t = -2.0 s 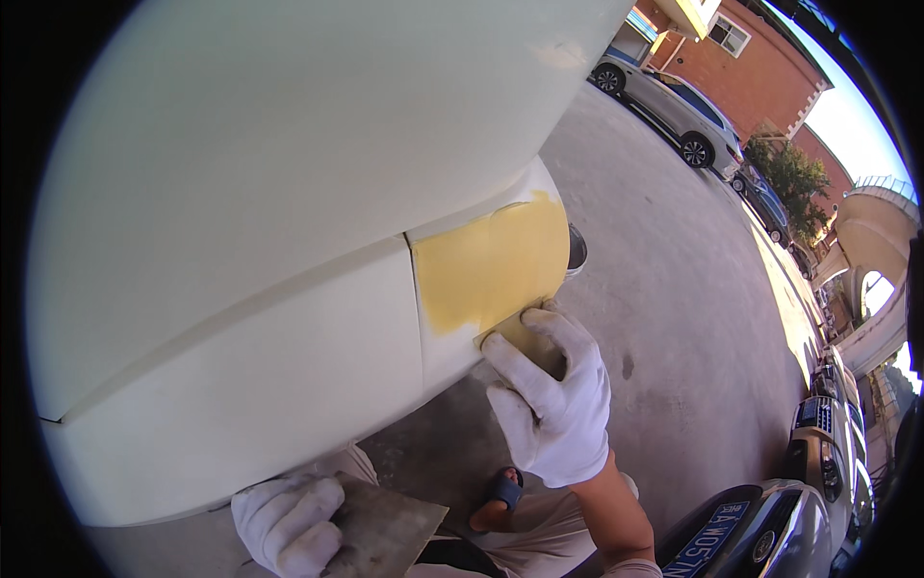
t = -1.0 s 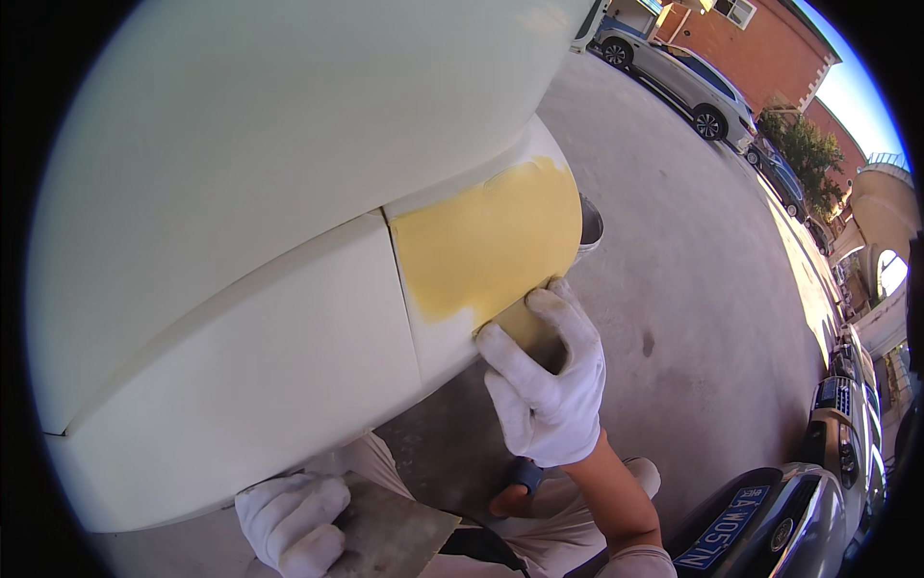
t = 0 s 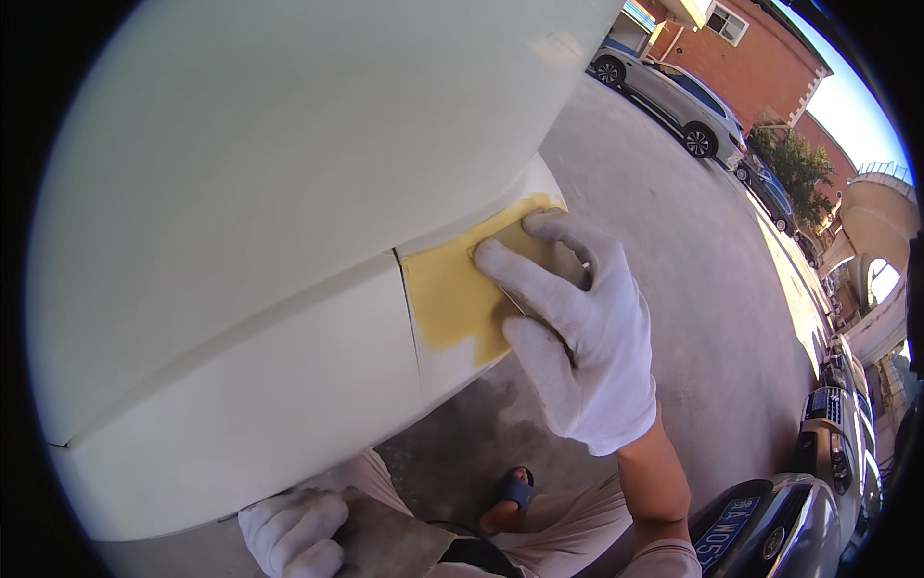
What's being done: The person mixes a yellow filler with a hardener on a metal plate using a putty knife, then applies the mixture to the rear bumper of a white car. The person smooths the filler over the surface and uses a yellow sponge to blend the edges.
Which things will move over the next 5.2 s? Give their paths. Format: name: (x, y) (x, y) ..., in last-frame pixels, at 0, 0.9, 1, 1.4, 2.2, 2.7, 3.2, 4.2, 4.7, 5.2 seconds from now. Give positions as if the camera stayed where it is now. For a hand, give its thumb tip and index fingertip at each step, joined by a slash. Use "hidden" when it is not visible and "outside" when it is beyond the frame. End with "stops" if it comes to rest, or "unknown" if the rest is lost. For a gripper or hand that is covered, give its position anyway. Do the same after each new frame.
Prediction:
small metal putty scraper: (390, 539) (411, 505) (415, 540) (432, 472) (411, 449) (500, 401) (470, 443) (457, 469) (449, 467) (466, 481)
wide metal putty scraper: (531, 257) (515, 490) (539, 400) (560, 238) (559, 402) (565, 412) (593, 315) (547, 323) (573, 226) (561, 272)
left hand: (338, 548)/(311, 539) (346, 503)/(360, 482) (352, 518)/(370, 494) (378, 490)/(385, 471) (367, 476)/(356, 452) (488, 440)/(472, 416) (462, 453)/(421, 445) (440, 465)/(411, 466) (434, 457)/(404, 460) (425, 477)/(404, 476)
right hand: (538, 323)/(497, 260) (517, 523)/(499, 513) (542, 439)/(529, 413) (571, 276)/(539, 220) (559, 444)/(552, 372) (584, 378)/(520, 394) (595, 363)/(591, 302) (528, 353)/(514, 325) (580, 250)/(553, 196) (560, 321)/(536, 274)

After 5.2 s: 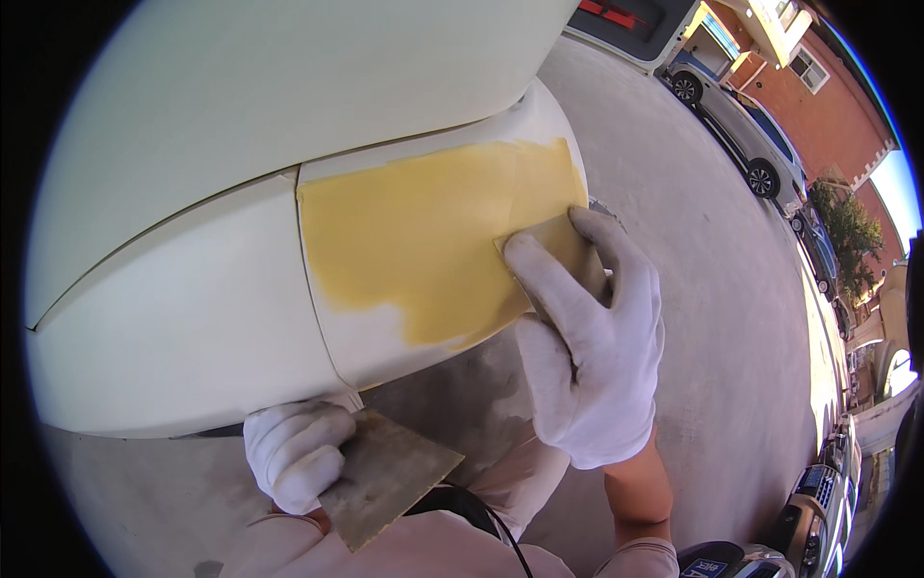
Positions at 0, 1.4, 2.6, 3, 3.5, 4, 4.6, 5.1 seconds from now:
small metal putty scraper: (387, 474) (364, 473) (355, 430) (343, 426) (416, 369) (440, 409) (353, 433) (337, 443)
wide metal putty scraper: (557, 257) (501, 332) (585, 228) (524, 323) (549, 427) (593, 420) (593, 234) (586, 288)
left hand: (343, 454)/(320, 447) (374, 463)/(317, 450) (282, 435)/(277, 417) (278, 429)/(288, 405) (361, 404)/(361, 393) (401, 439)/(413, 402) (342, 434)/(312, 417) (340, 431)/(305, 432)
right hand: (545, 319)/(522, 252) (469, 359)/(461, 325) (587, 262)/(561, 195) (500, 353)/(495, 319) (570, 441)/(522, 384) (648, 407)/(554, 367) (596, 267)/(576, 214) (560, 319)/(564, 275)

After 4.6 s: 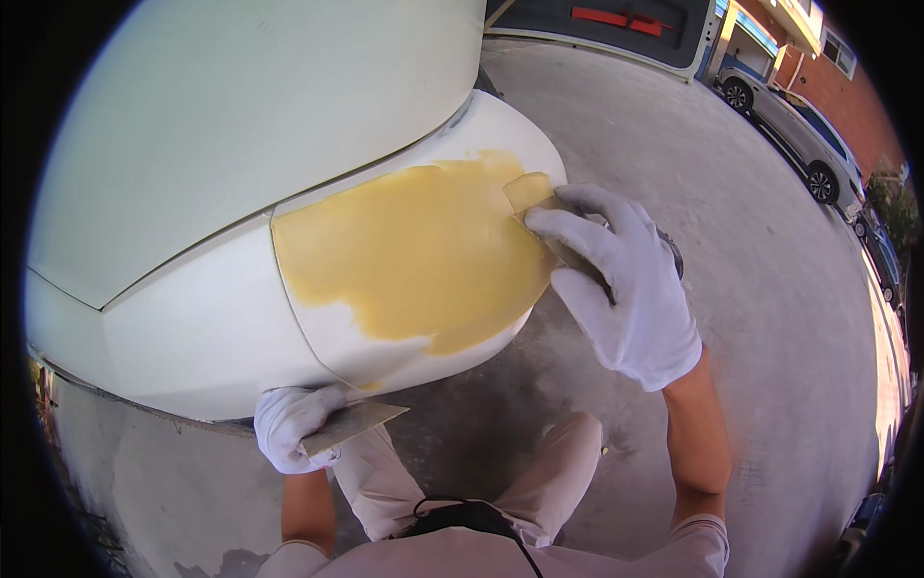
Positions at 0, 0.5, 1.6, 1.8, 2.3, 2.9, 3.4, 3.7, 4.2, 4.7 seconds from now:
small metal putty scraper: (351, 425) (337, 432) (342, 432) (341, 428) (340, 434) (334, 425) (322, 422) (466, 422) (411, 397) (385, 403)
wide metal putty scraper: (569, 243) (577, 300) (584, 269) (566, 196) (532, 303) (567, 192) (553, 305) (549, 436) (564, 182) (564, 263)
left hand: (339, 423)/(318, 406) (341, 422)/(310, 417) (331, 431)/(309, 406) (348, 433)/(311, 412) (321, 433)/(307, 413) (330, 423)/(303, 413) (294, 435)/(288, 406) (424, 409)/(426, 409) (359, 400)/(351, 390) (339, 391)/(341, 396)
right hand: (576, 276)/(547, 224) (554, 333)/(545, 286) (557, 317)/(535, 277) (573, 221)/(538, 171) (524, 336)/(487, 309) (578, 231)/(537, 190) (544, 346)/(533, 319) (570, 475)/(551, 423) (577, 216)/(546, 182) (558, 305)/(549, 277)

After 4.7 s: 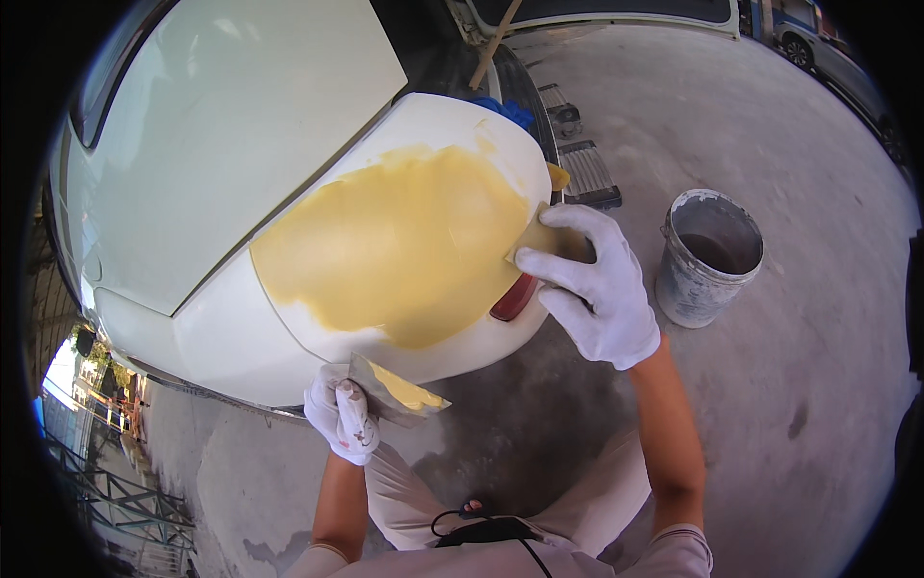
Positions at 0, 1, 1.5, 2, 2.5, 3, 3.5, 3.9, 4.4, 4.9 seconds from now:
small metal putty scraper: (396, 393) (493, 391) (492, 441) (533, 466) (505, 417) (514, 401) (515, 411) (331, 405) (317, 414) (317, 412)
wide metal putty scraper: (552, 246) (536, 436) (543, 445) (506, 391) (477, 374) (446, 383) (467, 426) (279, 388) (269, 391) (270, 390)
yellow rubber spreader: (557, 176) (557, 176) (557, 176) (557, 176) (606, 194) (569, 444) (552, 440) (587, 247) (553, 276) (565, 234)
left hand: (348, 378)/(358, 384) (455, 431)/(449, 402) (456, 447)/(469, 434) (501, 444)/(510, 437) (469, 409)/(471, 399) (471, 411)/(471, 395) (476, 430)/(485, 420) (302, 409)/(302, 388) (312, 403)/(283, 390) (318, 390)/(280, 405)
right hand: (556, 294)/(528, 263) (557, 429)/(505, 417) (542, 484)/(532, 469) (605, 342)/(586, 295) (601, 216)/(605, 200) (574, 436)/(573, 420) (560, 437)/(570, 416) (581, 254)/(585, 226) (537, 277)/(555, 250) (552, 244)/(566, 215)

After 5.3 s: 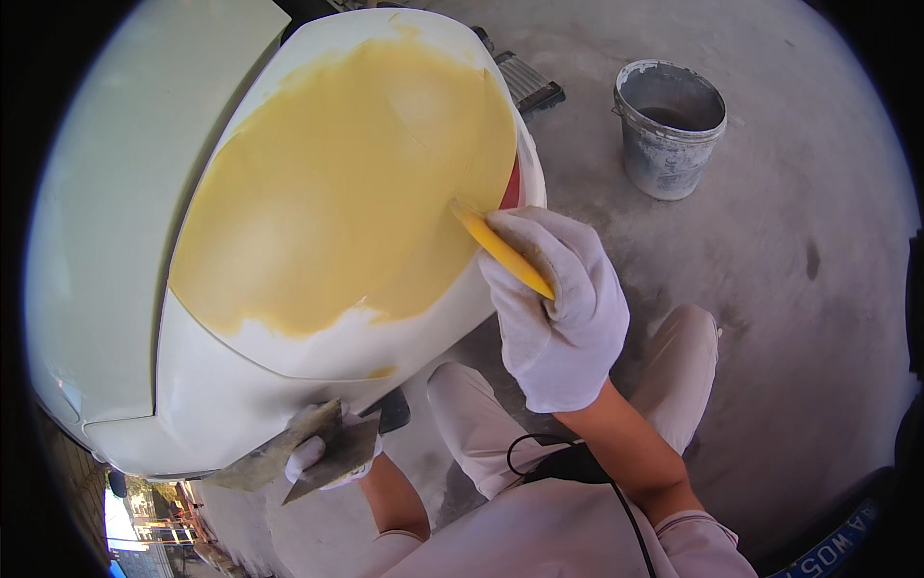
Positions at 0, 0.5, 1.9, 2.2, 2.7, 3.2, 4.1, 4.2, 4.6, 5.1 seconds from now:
small metal putty scraper: (338, 457) (337, 461) (351, 470) (353, 457) (361, 455) (365, 473) (374, 469) (381, 470) (385, 472) (359, 453)
wide metal putty scraper: (274, 449) (275, 455) (283, 462) (291, 452) (295, 453) (301, 463) (314, 454) (324, 453) (319, 464) (300, 447)
yellow rubber spreader: (502, 251) (403, 376) (378, 383) (556, 112) (528, 122) (362, 375) (406, 86) (367, 162) (325, 371) (548, 77)
left hand: (314, 473)/(300, 443) (325, 452)/(301, 440) (303, 452)/(300, 421) (320, 442)/(310, 416) (326, 441)/(319, 418) (337, 453)/(334, 431) (349, 457)/(338, 439) (354, 459)/(350, 435) (340, 465)/(343, 448) (341, 437)/(335, 432)
right hand: (492, 264)/(501, 221) (426, 376)/(409, 333) (412, 385)/(374, 343) (538, 145)/(545, 106) (513, 150)/(517, 109) (404, 376)/(362, 336) (464, 112)/(439, 68) (456, 176)/(412, 125) (383, 364)/(325, 329) (542, 90)/(544, 60)

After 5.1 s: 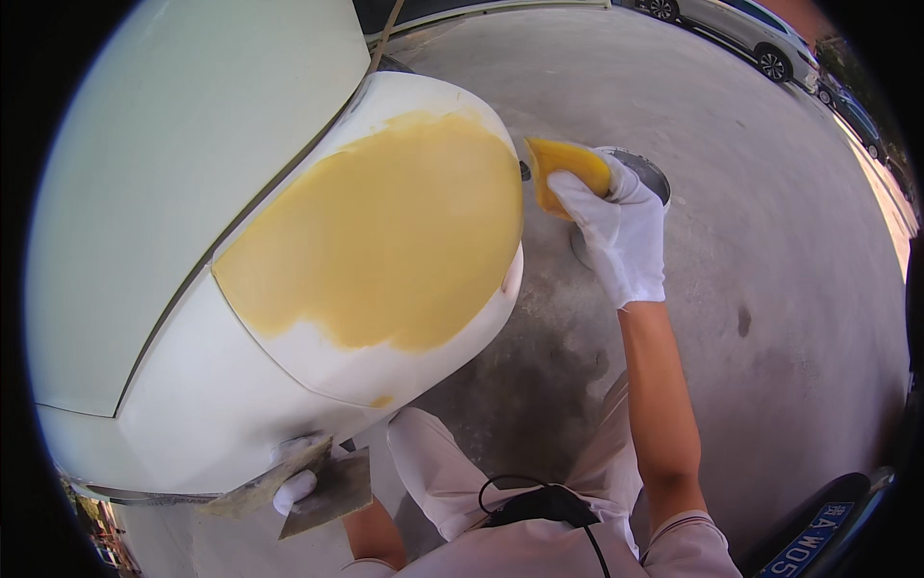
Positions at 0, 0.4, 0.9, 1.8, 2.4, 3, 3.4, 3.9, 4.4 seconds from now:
small metal putty scraper: (331, 491) (323, 493) (326, 502) (491, 494) (487, 490) (507, 459) (515, 423) (548, 345) (575, 340)
wide metal putty scraper: (269, 481) (258, 479) (254, 478) (404, 460) (410, 444) (533, 408) (541, 403) (509, 341) (558, 344)
yellow rubber spreader: (566, 173) (556, 205) (381, 409) (562, 459) (553, 491) (583, 440) (607, 409) (616, 317) (596, 303)
left hand: (312, 474)/(305, 469) (300, 482)/(270, 481) (295, 488)/(282, 461) (440, 496)/(444, 491) (443, 489)/(448, 488) (497, 442)/(507, 455) (507, 402)/(519, 419) (541, 366)/(539, 366) (585, 367)/(576, 348)
right hand: (553, 180)/(555, 155) (540, 219)/(540, 184) (404, 414)/(388, 379) (566, 463)/(548, 438) (548, 505)/(535, 473) (589, 430)/(586, 403) (620, 397)/(612, 386) (623, 305)/(610, 305) (599, 291)/(588, 292)

